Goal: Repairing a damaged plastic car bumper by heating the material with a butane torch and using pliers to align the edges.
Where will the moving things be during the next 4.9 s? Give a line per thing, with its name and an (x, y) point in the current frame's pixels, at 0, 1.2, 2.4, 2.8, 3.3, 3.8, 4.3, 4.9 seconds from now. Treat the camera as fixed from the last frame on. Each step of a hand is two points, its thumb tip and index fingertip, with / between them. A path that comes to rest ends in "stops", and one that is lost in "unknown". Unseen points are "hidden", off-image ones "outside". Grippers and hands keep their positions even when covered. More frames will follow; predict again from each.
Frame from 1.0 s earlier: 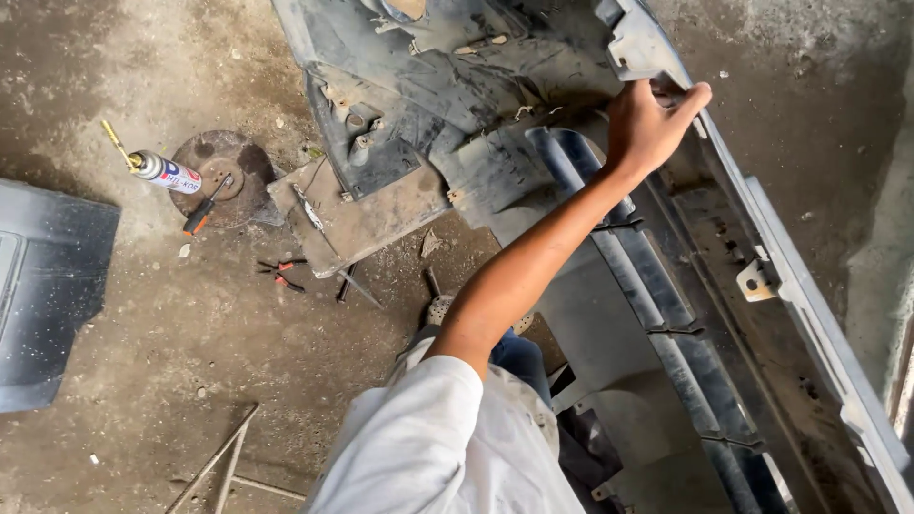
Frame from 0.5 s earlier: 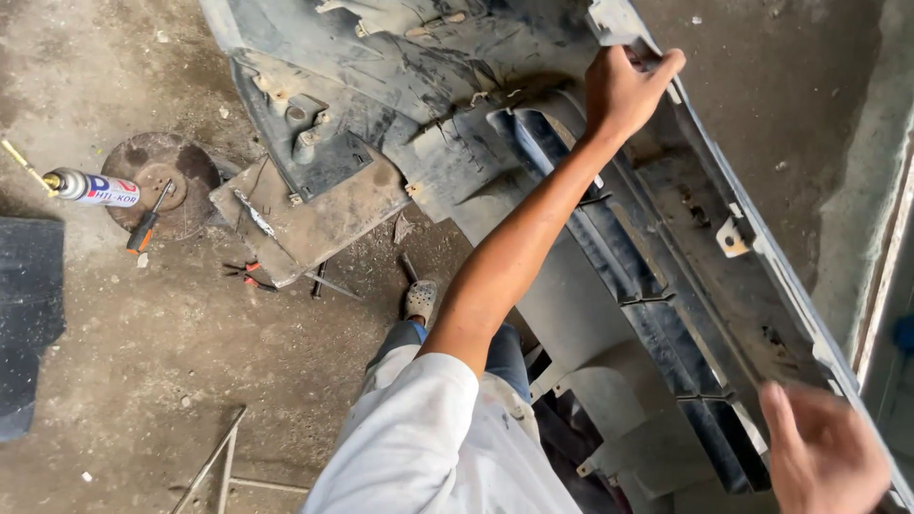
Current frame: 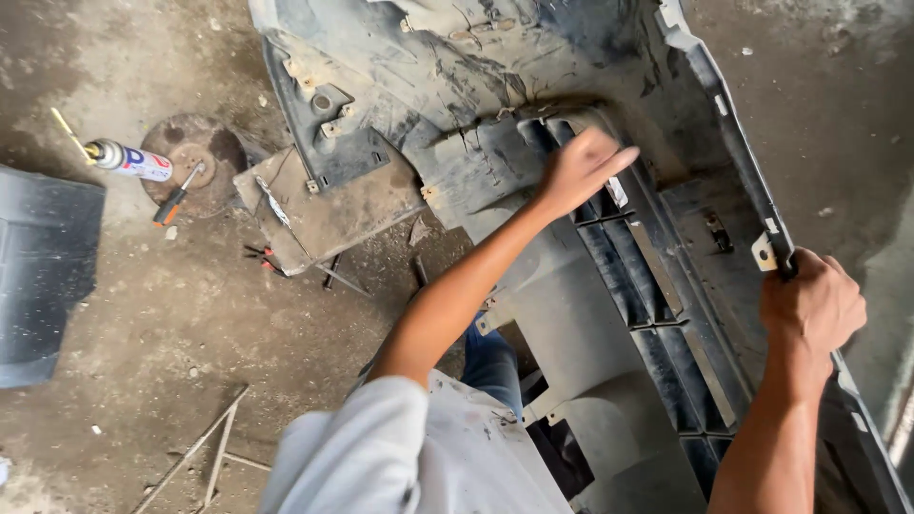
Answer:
gray plastic car bumper: (656, 323) (667, 320) (675, 313) (677, 317) (687, 307) (744, 303) (727, 302) (731, 305)
left hand: (625, 157)/(602, 161) (482, 237)/(488, 251) (491, 213)/(495, 243) (479, 205)/(483, 229) (483, 196)/(489, 219) (519, 182)/(532, 203) (517, 187)/(526, 213) (537, 185)/(549, 213)
right hand: (789, 272)/(787, 268) (827, 266)/(843, 278) (817, 234)/(844, 262) (764, 274)/(813, 276) (690, 336)/(720, 351) (758, 342)/(789, 353) (750, 335)/(776, 355) (742, 334)/(786, 337)

